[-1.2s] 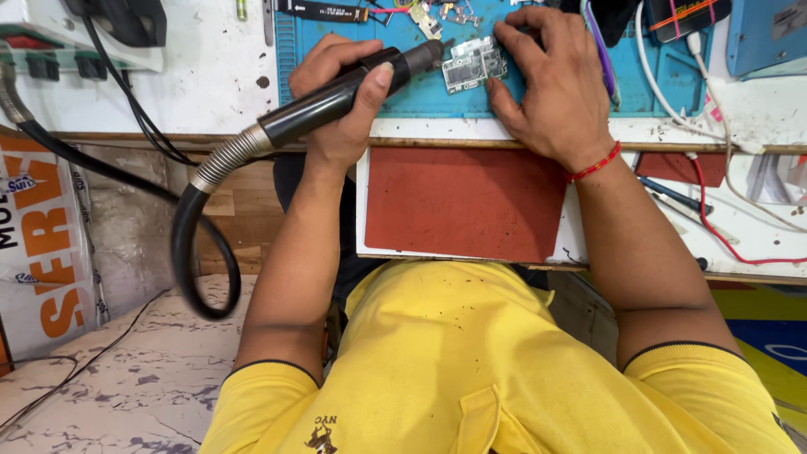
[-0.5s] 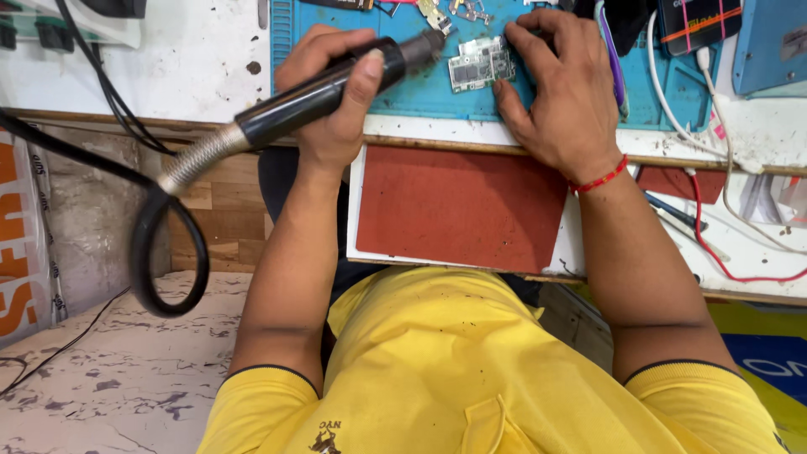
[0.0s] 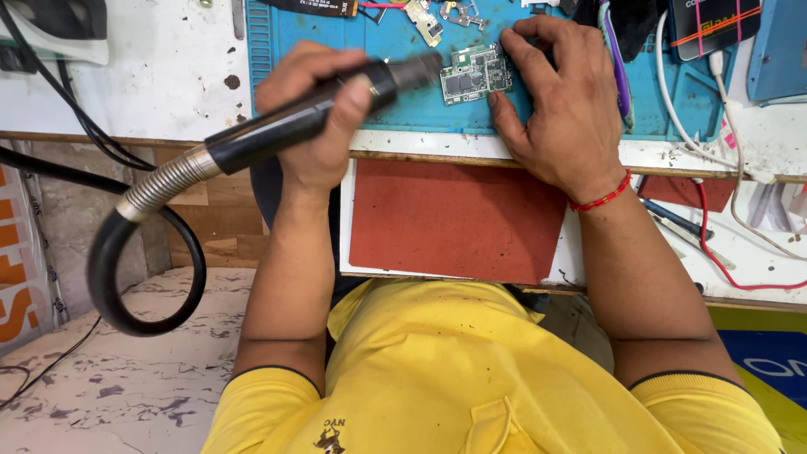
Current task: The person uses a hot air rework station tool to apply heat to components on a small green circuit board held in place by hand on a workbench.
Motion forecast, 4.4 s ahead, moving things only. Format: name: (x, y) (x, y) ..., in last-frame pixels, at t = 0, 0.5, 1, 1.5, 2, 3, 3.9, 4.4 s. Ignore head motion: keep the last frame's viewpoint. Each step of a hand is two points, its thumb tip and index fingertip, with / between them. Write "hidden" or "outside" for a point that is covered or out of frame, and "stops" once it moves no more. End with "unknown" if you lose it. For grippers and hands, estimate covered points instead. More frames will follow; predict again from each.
black hot air gun with hose: (306, 115) (304, 120) (305, 125) (308, 121) (313, 126) (309, 122) (307, 131) (320, 137)
left hand: (364, 88)/(357, 61) (367, 90)/(360, 60) (366, 97)/(358, 66) (367, 95)/(353, 59) (385, 103)/(372, 71) (375, 102)/(366, 70) (375, 112)/(369, 80) (390, 131)/(384, 95)
right hand: (504, 101)/(512, 46) (502, 99)/(513, 45) (504, 98)/(514, 47) (504, 101)/(515, 49) (507, 97)/(513, 47) (502, 98)/(510, 44) (499, 110)/(496, 52) (510, 104)/(510, 38)

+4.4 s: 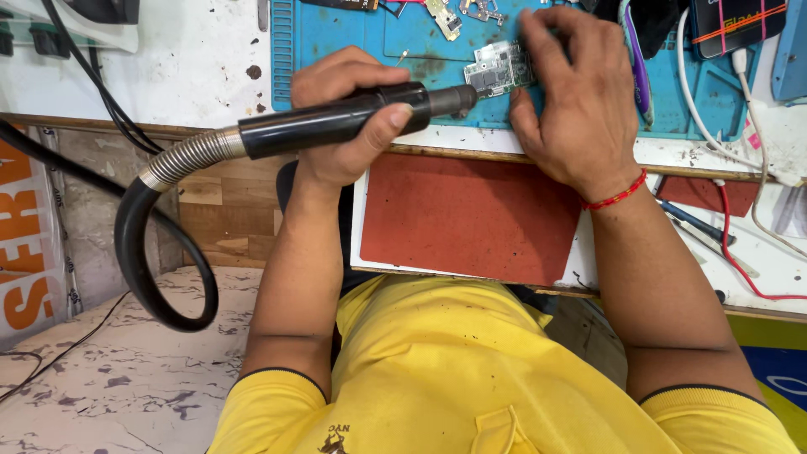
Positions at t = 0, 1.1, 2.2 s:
black hot air gun with hose: (335, 120) (306, 94) (330, 112)
left hand: (406, 115)/(400, 81) (372, 84)/(361, 52) (397, 97)/(391, 61)

